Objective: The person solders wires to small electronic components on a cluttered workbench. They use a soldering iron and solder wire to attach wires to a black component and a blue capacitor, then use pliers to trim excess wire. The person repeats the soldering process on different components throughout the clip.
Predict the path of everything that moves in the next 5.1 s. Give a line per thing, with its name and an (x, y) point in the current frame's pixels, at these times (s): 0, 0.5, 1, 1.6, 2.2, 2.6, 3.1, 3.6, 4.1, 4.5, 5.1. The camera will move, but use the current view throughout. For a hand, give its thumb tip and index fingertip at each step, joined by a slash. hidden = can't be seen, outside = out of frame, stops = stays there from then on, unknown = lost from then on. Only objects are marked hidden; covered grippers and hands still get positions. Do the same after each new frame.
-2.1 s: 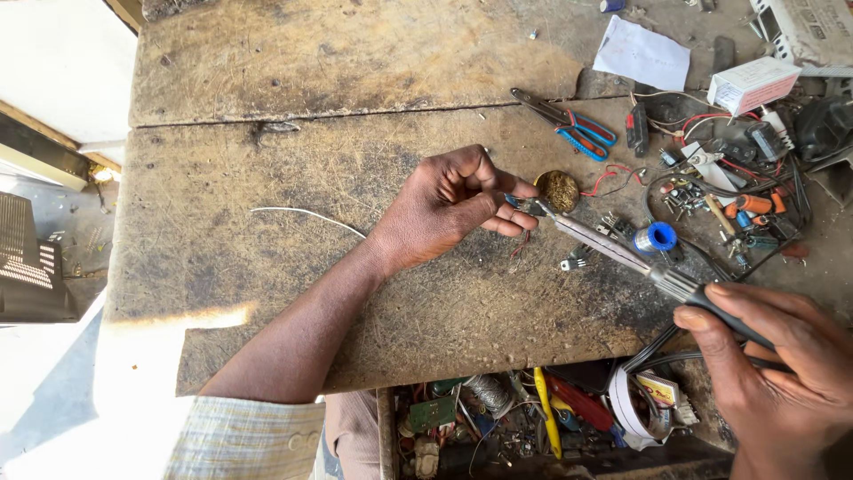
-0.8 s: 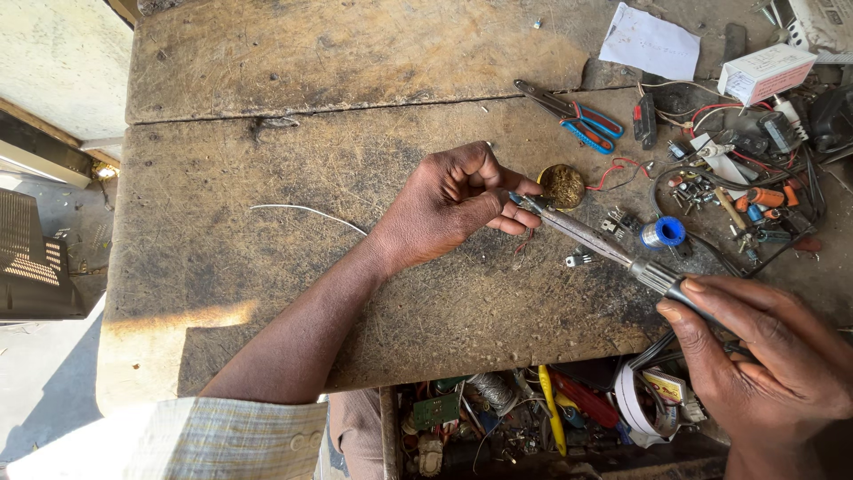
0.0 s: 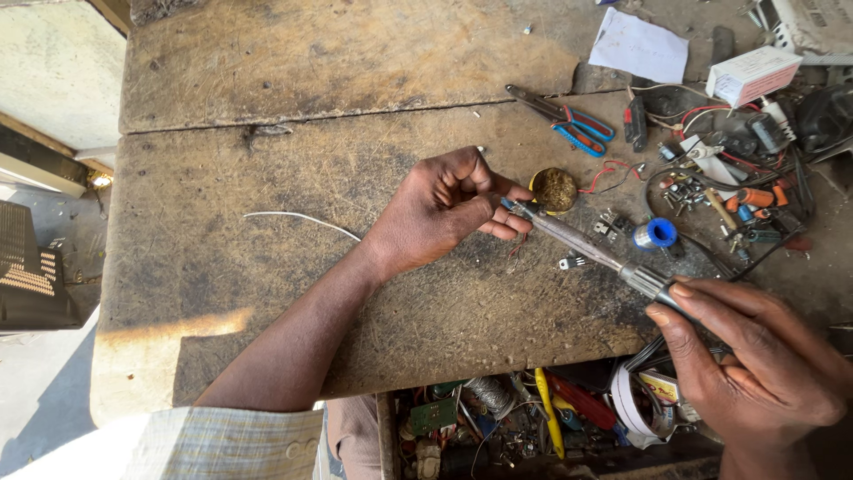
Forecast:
soldering iron: (637, 277) (639, 279) (638, 281) (659, 278) (640, 281) (639, 282) (640, 282) (675, 284) outside outside hidden
left hand: (492, 196)/(486, 200) (495, 198)/(490, 200) (493, 198)/(488, 200) (493, 199)/(489, 200) (494, 200)/(489, 201) (495, 200)/(490, 202) (494, 201)/(487, 202) (493, 202)/(489, 202) (472, 199)/(477, 208) (465, 189)/(466, 199) (487, 178)/(489, 187)
right hand: (661, 305)/(685, 291) (665, 307)/(685, 289) (664, 309)/(685, 294) (678, 311)/(706, 294) (666, 314)/(689, 293) (667, 315)/(687, 295) (666, 314)/(691, 295) (709, 324)/(744, 309) outside outside (821, 252)/(806, 235)

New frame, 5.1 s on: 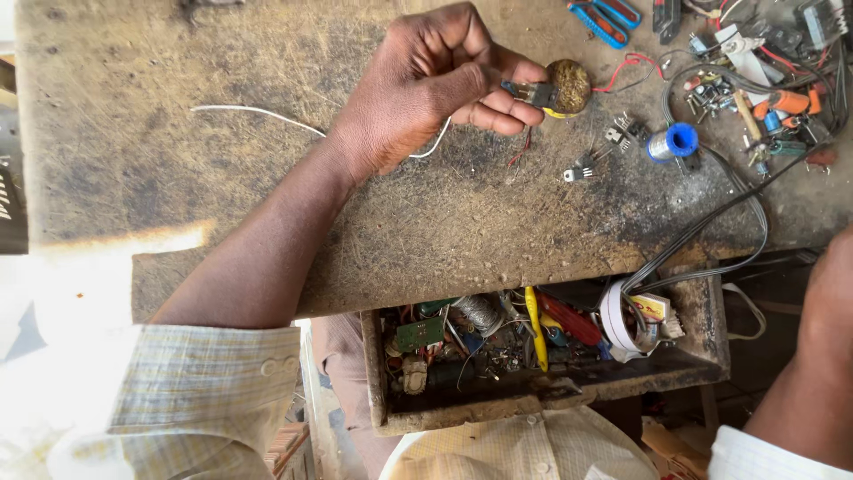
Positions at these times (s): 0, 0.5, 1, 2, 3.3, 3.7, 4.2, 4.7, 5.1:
black three-legged transistor: (538, 93) (535, 68) (539, 60) (534, 8) (541, 14) stops
thin white wire: (317, 131) (314, 122) (316, 119) (310, 111) stops
blue and red handled cutting pliers: (590, 8) (590, 8) outside (545, 131) (516, 108) stops
left hand: (483, 66)/(485, 78) (464, 49)/(462, 53) (467, 47)/(469, 49) (462, 29)/(467, 24) (474, 50)/(473, 46) (476, 51)/(471, 47) (475, 51)/(471, 47) (473, 46)/(471, 46) (472, 44)/(470, 44)
right hand: (836, 163)/(823, 146) (560, 30)/outside outside (506, 175)/(506, 143) (498, 124)/(483, 123) (497, 122)/(484, 121) (495, 121)/(485, 127) stops

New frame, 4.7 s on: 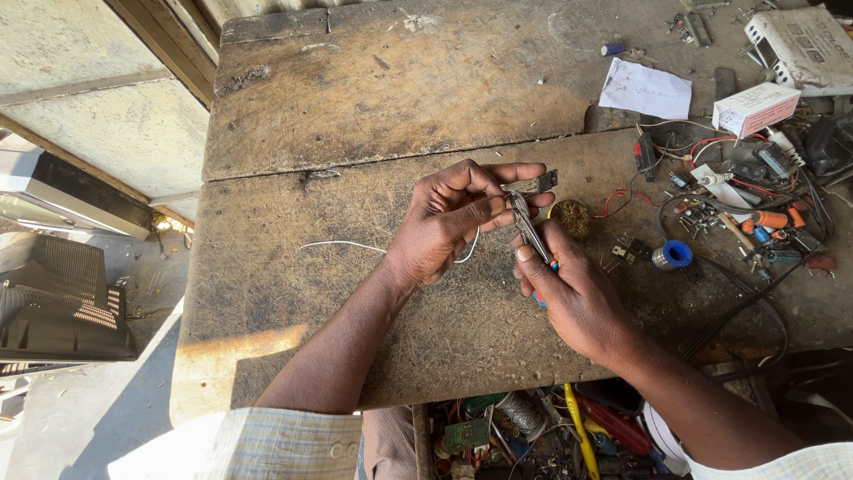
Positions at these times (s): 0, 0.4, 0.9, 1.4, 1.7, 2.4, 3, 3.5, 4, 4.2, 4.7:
black three-legged transistor: (546, 180) (546, 180) (546, 180) (546, 180) (539, 171) (551, 207) (570, 214) hidden hidden hidden hidden
thin white wire: (381, 249) (381, 249) (381, 250) (381, 250) (377, 248) (374, 251) (372, 254) (373, 256) (384, 263) (382, 265) (382, 277)
blue and red handled cutting pliers: (533, 241) (533, 241) (533, 241) (534, 241) (561, 250) (603, 220) (639, 194) stops
left hand: (499, 201)/(497, 202) (498, 199)/(497, 201) (498, 205)/(495, 201) (497, 205)/(495, 201) (486, 189)/(489, 185) (492, 197)/(496, 192) (495, 186)/(504, 196) (482, 207)/(501, 190) (508, 213)/(507, 170) (508, 213)/(508, 167) (509, 211)/(507, 176)
right hand: (520, 249)/(514, 251) (520, 246)/(513, 252) (520, 249)/(509, 245) (519, 245)/(509, 242) (549, 255)/(550, 260) (586, 208)/(593, 175) (581, 223)/(575, 209) (557, 249)/(563, 211) (534, 202)/(544, 169) (534, 203)/(542, 172) (536, 204)/(558, 204)

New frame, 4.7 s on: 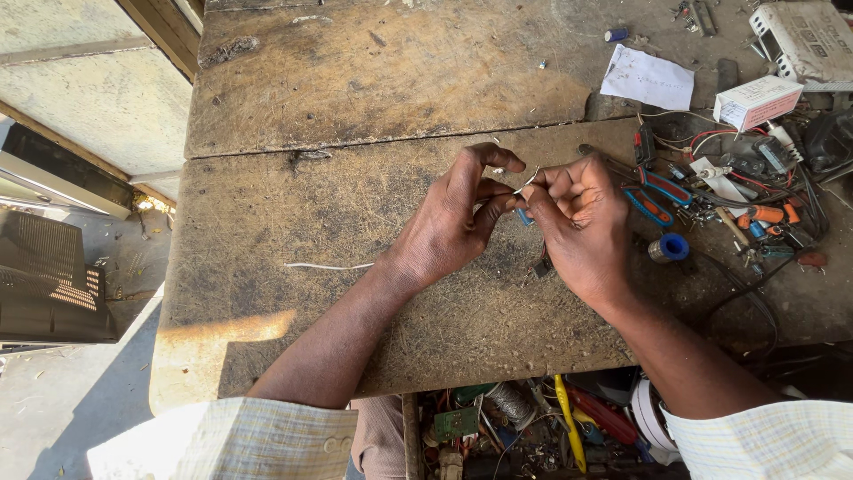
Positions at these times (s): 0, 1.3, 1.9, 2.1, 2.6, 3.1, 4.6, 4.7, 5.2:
thin white wire: (372, 264) (363, 277) (370, 266) (373, 263) (376, 260) (391, 226) (379, 221) (381, 224) (487, 181)
left hand: (503, 198)/(503, 163) (500, 193)/(494, 150) (511, 204)/(519, 153) (502, 203)/(516, 152) (504, 210)/(525, 165) (495, 203)/(507, 182) (494, 190)/(483, 183) (494, 187)/(489, 171) (480, 184)/(469, 181)
right hand: (531, 192)/(553, 193) (527, 190)/(545, 168) (527, 199)/(531, 182) (529, 201)/(527, 190) (526, 196)/(521, 192) (527, 199)/(521, 202) (515, 194)/(519, 183) (517, 190)/(522, 180) (503, 179)/(510, 173)

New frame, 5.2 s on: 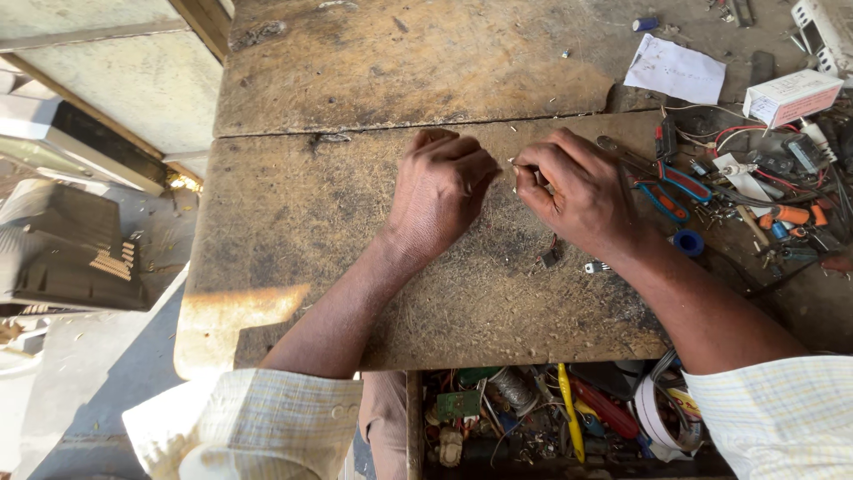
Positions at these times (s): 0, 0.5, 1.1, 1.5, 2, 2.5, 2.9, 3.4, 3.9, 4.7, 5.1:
thin white wire: (504, 171) (500, 157) (345, 305) (286, 192) (363, 237) (513, 180) (399, 216) (393, 225) (370, 251) (395, 214) (383, 240)
left hand: (496, 173)/(485, 170) (470, 154)/(479, 159) (472, 142)/(471, 156) (498, 156)/(491, 148) (497, 171)/(482, 173) (509, 191)/(499, 186) (508, 185)/(508, 176) (514, 186)/(512, 165) (511, 187)/(500, 169) (512, 183)/(496, 176) (516, 190)/(507, 185)
right hand: (519, 169)/(527, 163) (517, 160)/(527, 154) (503, 162)/(515, 160) (513, 150)/(523, 155) (515, 175)/(524, 171) (529, 184)/(536, 178) (532, 179)/(539, 172) (536, 177)/(541, 170) (537, 180)/(543, 175) (544, 182)/(551, 177) (546, 180)/(552, 176)

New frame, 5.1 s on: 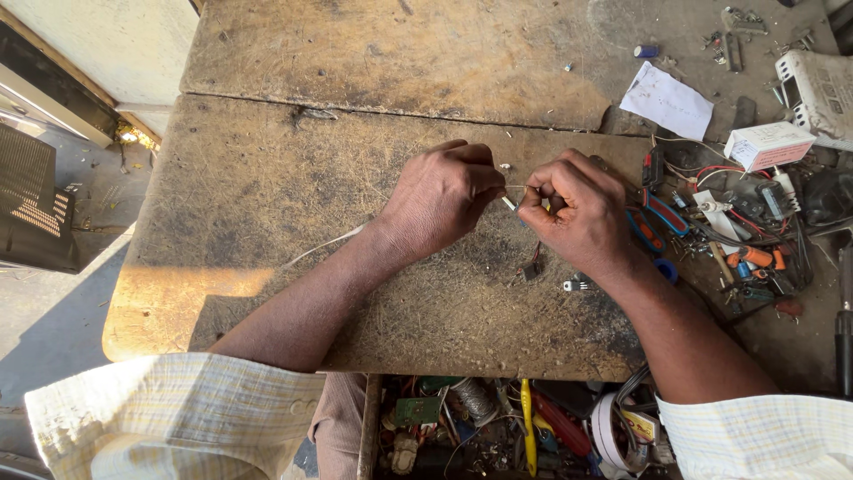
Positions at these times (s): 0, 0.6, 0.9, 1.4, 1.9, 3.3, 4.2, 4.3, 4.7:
thin white wire: (357, 231) (516, 179) (375, 221) (361, 202) (380, 207) (376, 237) (358, 237) stops
round yellow flux tin: hidden hidden hidden (568, 218) (568, 218) (538, 193) (567, 202) stops
blue spool of solder wire: (665, 271) (665, 271) (665, 271) (665, 271) (665, 271) (665, 271) (665, 271) (661, 279) (642, 311)
left hand: (501, 197)/(493, 190) (504, 184)/(503, 172) (494, 192)/(489, 186) (491, 181)/(491, 177) (507, 193)/(508, 185) (511, 198)/(511, 194) (505, 189)/(500, 191) stops
right hand: (531, 191)/(538, 188) (539, 189)/(545, 188) (537, 194)/(543, 192) (681, 128)/(674, 133) (572, 263)/(593, 194) (534, 222)/(552, 171) (651, 278)/(683, 240) (647, 287)/(667, 251) (651, 330)/(640, 291)

